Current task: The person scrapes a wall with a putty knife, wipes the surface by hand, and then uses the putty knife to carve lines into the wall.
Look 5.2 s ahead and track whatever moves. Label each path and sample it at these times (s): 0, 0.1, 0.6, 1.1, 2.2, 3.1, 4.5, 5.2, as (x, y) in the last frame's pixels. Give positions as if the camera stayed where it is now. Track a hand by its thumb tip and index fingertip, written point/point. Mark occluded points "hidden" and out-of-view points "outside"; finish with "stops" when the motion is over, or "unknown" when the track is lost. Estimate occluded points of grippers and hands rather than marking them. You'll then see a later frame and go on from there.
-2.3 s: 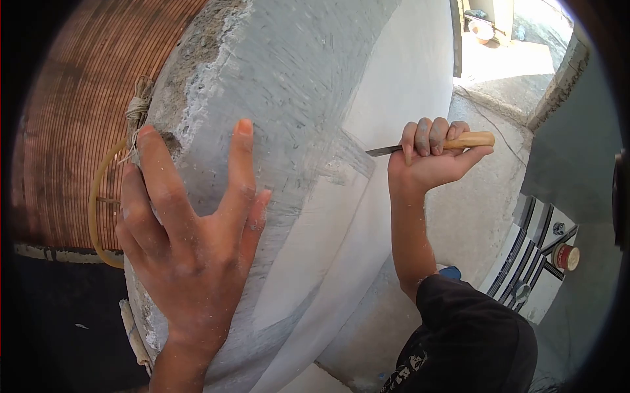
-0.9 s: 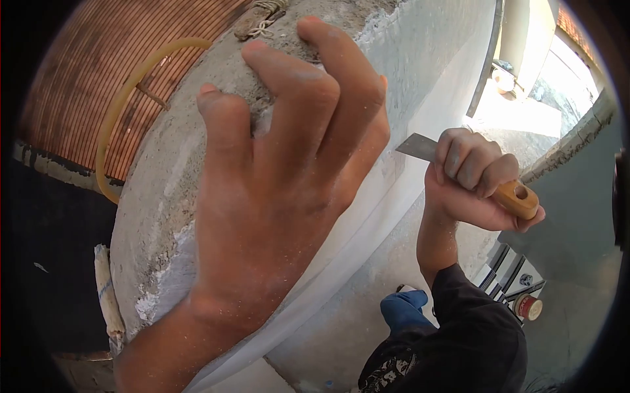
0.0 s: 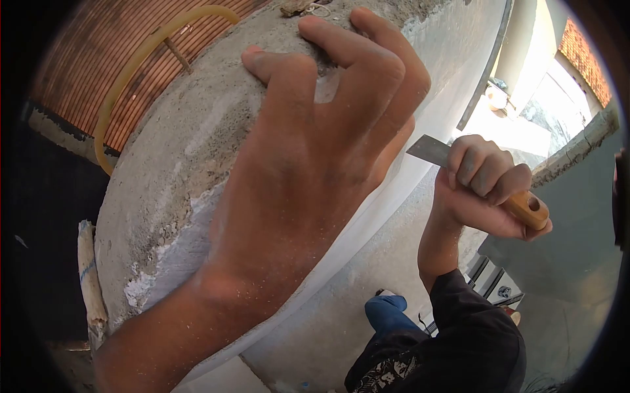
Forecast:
putty knife with wooden handle: (480, 178) (460, 169) (457, 170) (463, 165) (487, 171) (486, 176) (478, 167) (490, 172)
left hand: (335, 100)/(376, 80) (333, 101)/(371, 83) (345, 114)/(394, 90) (334, 134)/(397, 90) (329, 126)/(386, 80) (343, 131)/(398, 82) (354, 138)/(401, 84) (360, 137)/(401, 85)
right hand: (542, 227)/(487, 195) (531, 213)/(471, 183) (535, 214)/(479, 185) (527, 199)/(470, 175) (544, 204)/(499, 181) (543, 214)/(496, 192) (530, 201)/(482, 177) (531, 214)/(495, 181)

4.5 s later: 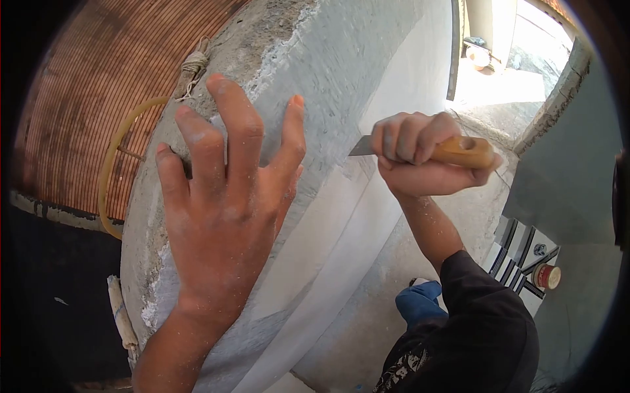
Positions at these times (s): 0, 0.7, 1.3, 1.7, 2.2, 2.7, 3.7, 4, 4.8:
putty knife with wooden handle: (425, 148) (443, 148) (427, 144) (423, 143) (442, 143) (434, 149) (421, 145) (443, 143) (441, 148)
right hand: (505, 166)/(429, 158) (511, 179)/(443, 159) (507, 173)/(435, 149) (492, 166)/(422, 145) (512, 169)/(447, 145) (500, 174)/(440, 156) (485, 165)/(420, 145) (496, 167)/(442, 144) (497, 166)/(452, 148)

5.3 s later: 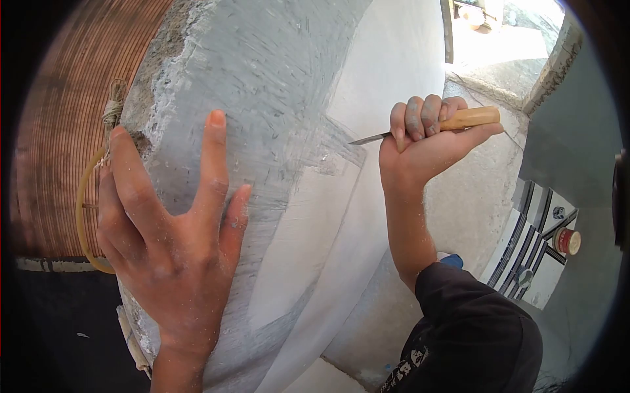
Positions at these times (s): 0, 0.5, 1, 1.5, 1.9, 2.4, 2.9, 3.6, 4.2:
putty knife with wooden handle: (428, 126) (420, 117) (398, 117) (407, 127) (414, 123) (402, 125) (399, 124) (407, 118) (395, 127)
left hand: (227, 190)/(216, 126) (227, 191)/(216, 124) (227, 191)/(216, 126) (226, 192)/(216, 126) (251, 205)/(245, 135) (250, 203)/(243, 136) (256, 196)/(241, 134) (244, 203)/(245, 139) (245, 204)/(254, 138)
right hand: (499, 140)/(442, 120) (489, 126)/(432, 114) (483, 119)/(421, 111) (479, 131)/(414, 121) (493, 135)/(435, 118) (479, 134)/(419, 118) (476, 123)/(415, 118) (482, 128)/(414, 108) (478, 124)/(409, 123)

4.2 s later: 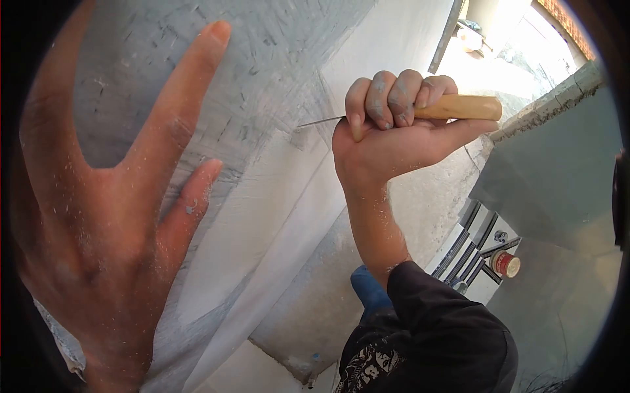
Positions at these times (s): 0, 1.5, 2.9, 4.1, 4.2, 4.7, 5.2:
putty knife with wooden handle: (408, 110) (502, 217) (524, 172) (494, 153) (488, 150) (422, 164) (360, 175)
left hand: (187, 167)/(234, 52) (296, 208)/(320, 151) (328, 193)/(316, 141) (301, 252)/(276, 229) (298, 252)/(275, 229) (323, 238)/(304, 215) unknown
right hand: (499, 138)/(432, 111) (511, 195)/(507, 196) (537, 149)/(526, 149) (505, 148)/(493, 147) (496, 150)/(482, 140) (425, 177)/(414, 141) (358, 184)/(358, 156)

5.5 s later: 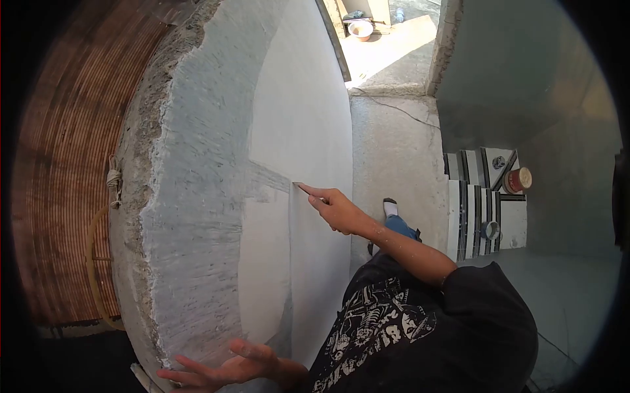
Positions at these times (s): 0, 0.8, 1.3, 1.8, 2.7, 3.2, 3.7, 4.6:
putty knife with wooden handle: (317, 196) (316, 195) (318, 200) (313, 200) (308, 184) (306, 176) (305, 184) (304, 199)
left hand: (231, 343)/(174, 358) (231, 330)/(180, 334) (221, 341)/(180, 338) (222, 323)/(181, 321) unknown

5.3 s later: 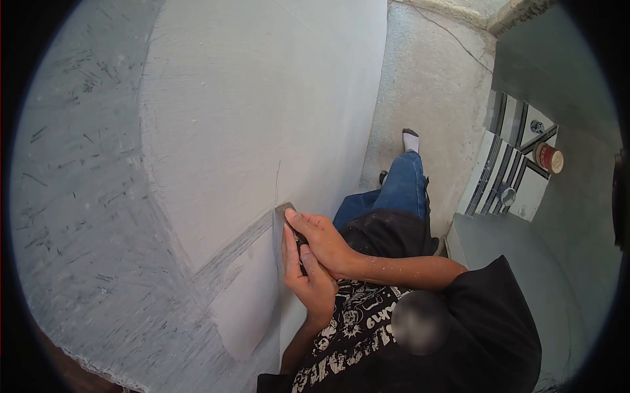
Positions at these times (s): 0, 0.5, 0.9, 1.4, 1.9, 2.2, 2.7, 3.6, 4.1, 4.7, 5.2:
putty knife with wooden handle: (298, 238) (299, 233) (299, 219) (302, 195) (306, 169) (309, 167) (307, 169) (306, 169) (302, 172) (302, 168) (301, 165)
left hand: (301, 247)/(287, 223) (303, 242)/(288, 218) (304, 231)/(288, 206) (308, 206)/(291, 181) (313, 180)/(294, 156) (314, 176)/(296, 154) (309, 179)/(294, 154) (308, 179)/(292, 152) (305, 184)/(291, 155) (301, 182)/(287, 152) (298, 177)/(286, 151)
right hand: (290, 208)/(284, 229) (292, 204)/(287, 227) (291, 192)/(286, 214) (295, 165)/(288, 189) (298, 140)/(292, 166) (301, 137)/(296, 162) (298, 137)/(292, 162) (298, 139)/(291, 165) (298, 138)/(289, 165) (294, 136)/(288, 164) (294, 134)/(289, 162)

